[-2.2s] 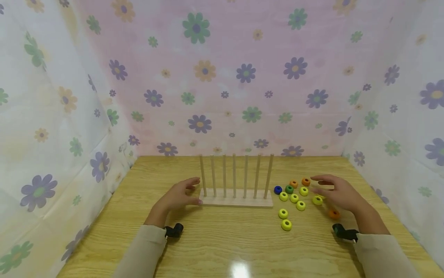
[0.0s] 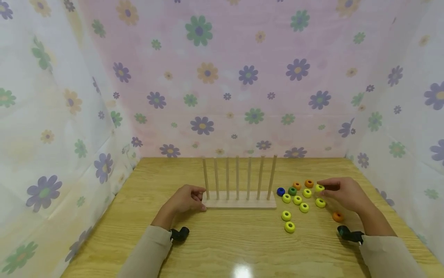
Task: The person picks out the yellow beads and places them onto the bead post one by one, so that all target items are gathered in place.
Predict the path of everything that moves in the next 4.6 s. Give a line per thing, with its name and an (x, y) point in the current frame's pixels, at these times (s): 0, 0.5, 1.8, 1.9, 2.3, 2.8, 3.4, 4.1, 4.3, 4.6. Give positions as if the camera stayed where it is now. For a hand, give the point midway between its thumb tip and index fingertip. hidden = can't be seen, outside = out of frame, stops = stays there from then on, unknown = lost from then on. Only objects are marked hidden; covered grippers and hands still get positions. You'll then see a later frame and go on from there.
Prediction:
yellow bead: (320, 188) (310, 182) (294, 162) (292, 161) (288, 154) (280, 145) (263, 144) (245, 144) (240, 145) (236, 146)
right hand: (323, 189) (314, 183) (299, 165) (298, 163) (292, 155) (285, 146) (268, 146) (250, 146) (245, 147) (241, 149)

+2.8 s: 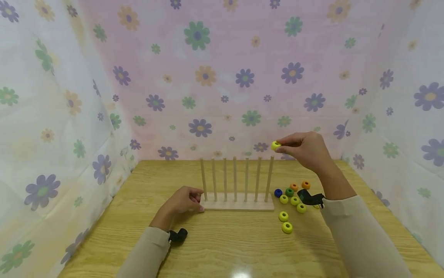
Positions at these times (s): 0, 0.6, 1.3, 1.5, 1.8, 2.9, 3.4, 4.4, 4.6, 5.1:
yellow bead: (276, 145) (260, 144) (242, 144) (238, 145) (233, 146) (210, 154) (204, 157) (201, 156) stops
right hand: (280, 147) (264, 146) (247, 146) (242, 147) (237, 148) (215, 155) (209, 157) stops

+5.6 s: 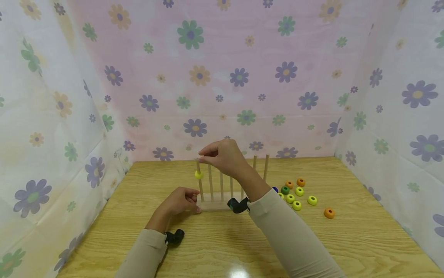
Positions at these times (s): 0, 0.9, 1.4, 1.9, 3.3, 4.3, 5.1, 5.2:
right hand: (202, 159) (203, 158) (214, 163) (231, 169) (269, 184) (280, 188) (288, 192) (288, 192)

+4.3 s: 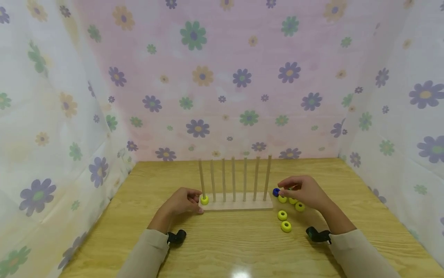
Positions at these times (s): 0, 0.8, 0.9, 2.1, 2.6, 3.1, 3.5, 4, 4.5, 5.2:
yellow bead: (282, 198) (282, 198) (282, 198) (282, 198) (281, 199) (282, 198) (282, 193) (282, 186) (283, 177) (284, 165)
right hand: (283, 190) (291, 193) (291, 194) (287, 200) (285, 201) (286, 199) (286, 195) (286, 188) (287, 180) (288, 168)

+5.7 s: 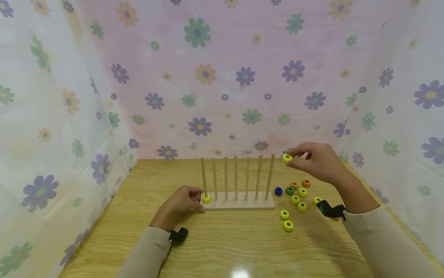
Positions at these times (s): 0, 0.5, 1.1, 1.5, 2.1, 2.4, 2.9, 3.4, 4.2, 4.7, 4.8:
yellow bead: (287, 158) (284, 152) (273, 150) (266, 149) (254, 148) (246, 149) (234, 150) (224, 152) (212, 155) (206, 156) (205, 156)
right hand: (291, 161) (289, 154) (278, 153) (270, 151) (257, 151) (250, 150) (238, 152) (228, 155) (216, 158) (210, 158) (209, 159)

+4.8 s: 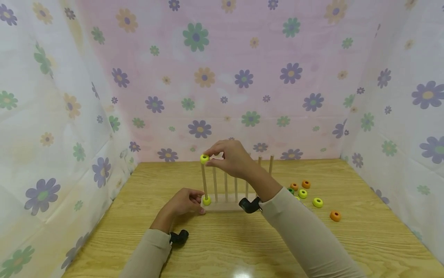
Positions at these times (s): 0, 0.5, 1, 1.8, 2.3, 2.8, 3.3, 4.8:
yellow bead: (205, 158) (202, 158) (201, 157) (201, 158) (202, 159) (202, 160) (201, 161) (206, 197)

